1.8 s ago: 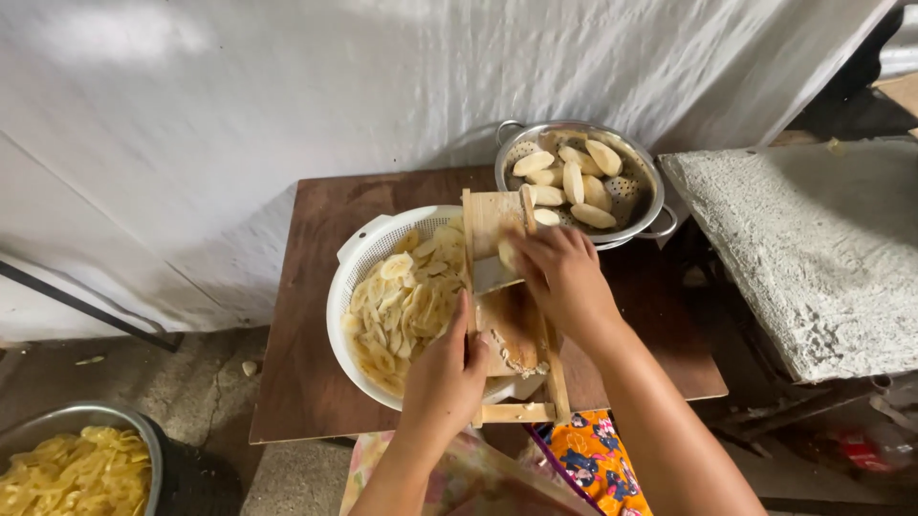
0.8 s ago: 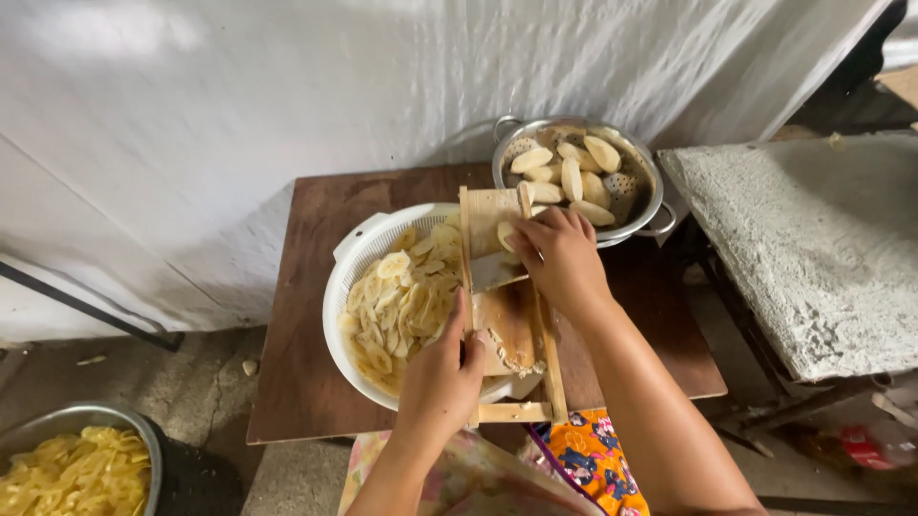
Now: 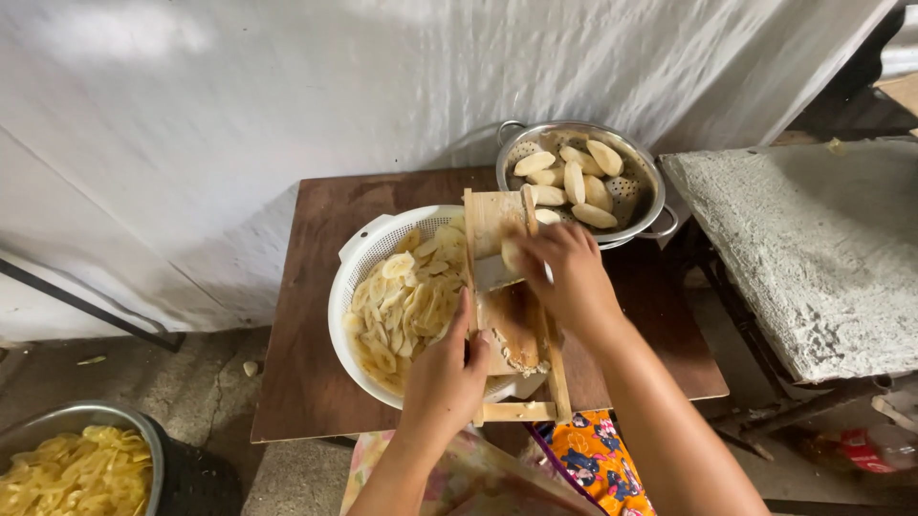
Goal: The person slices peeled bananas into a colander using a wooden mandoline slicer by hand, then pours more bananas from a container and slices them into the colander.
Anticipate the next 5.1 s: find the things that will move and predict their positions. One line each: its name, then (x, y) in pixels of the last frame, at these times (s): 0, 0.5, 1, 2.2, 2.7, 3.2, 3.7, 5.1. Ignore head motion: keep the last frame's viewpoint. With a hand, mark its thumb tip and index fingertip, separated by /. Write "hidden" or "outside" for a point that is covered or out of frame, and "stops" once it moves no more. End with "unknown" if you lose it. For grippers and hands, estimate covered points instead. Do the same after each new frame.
peeled banana piece: (514, 254) (513, 235) (510, 235) (513, 241) (512, 283) (525, 322) (521, 321) (515, 270)
right hand: (523, 262)/(519, 242) (517, 243)/(514, 224) (515, 246)/(512, 226) (518, 254)/(513, 230) (525, 301)/(517, 273) (536, 331)/(529, 300) (532, 330)/(522, 301) (525, 284)/(520, 260)

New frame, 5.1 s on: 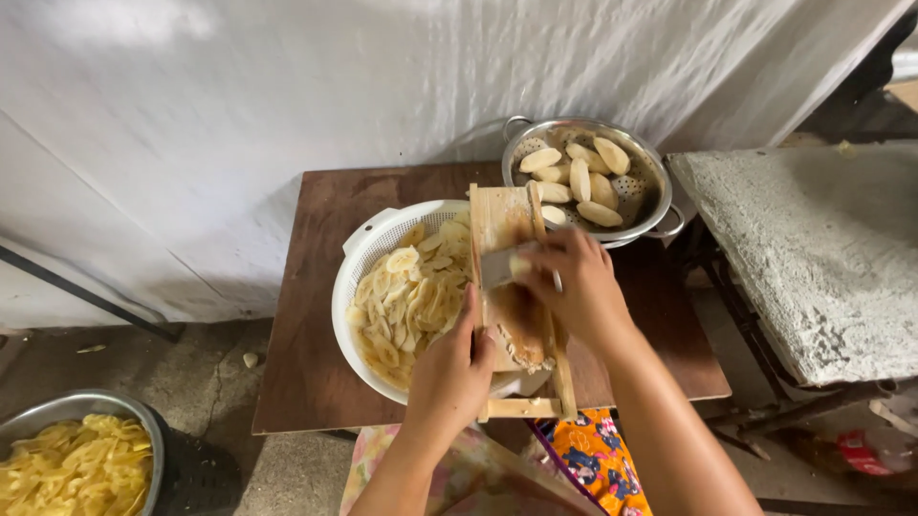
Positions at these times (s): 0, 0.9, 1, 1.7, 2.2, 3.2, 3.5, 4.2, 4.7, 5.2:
peeled banana piece: (521, 265) (516, 268) (530, 317) (527, 311) (525, 301) (520, 244) (520, 244) (524, 245) (531, 261) (528, 257)
right hand: (531, 280)/(526, 255) (524, 280)/(521, 255) (534, 327)/(530, 297) (532, 317)/(531, 290) (525, 319)/(521, 292) (543, 330)/(524, 300) (533, 302)/(521, 278) (536, 279)/(525, 256) (517, 274)/(521, 262) (537, 276)/(527, 253)

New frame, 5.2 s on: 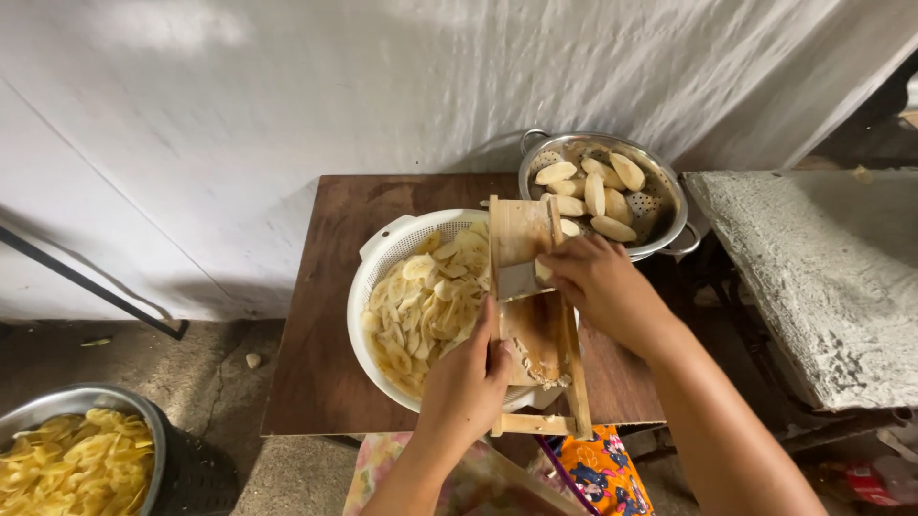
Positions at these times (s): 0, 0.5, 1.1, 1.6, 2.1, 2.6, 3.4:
peeled banana piece: (544, 268) (541, 267) (542, 280) (545, 303) (536, 258) (543, 288) (535, 312)
right hand: (551, 287)/(542, 264) (543, 282)/(537, 256) (543, 295)/(542, 267) (546, 321)/(545, 289) (535, 273)/(537, 247) (542, 301)/(544, 272) (535, 321)/(536, 296)

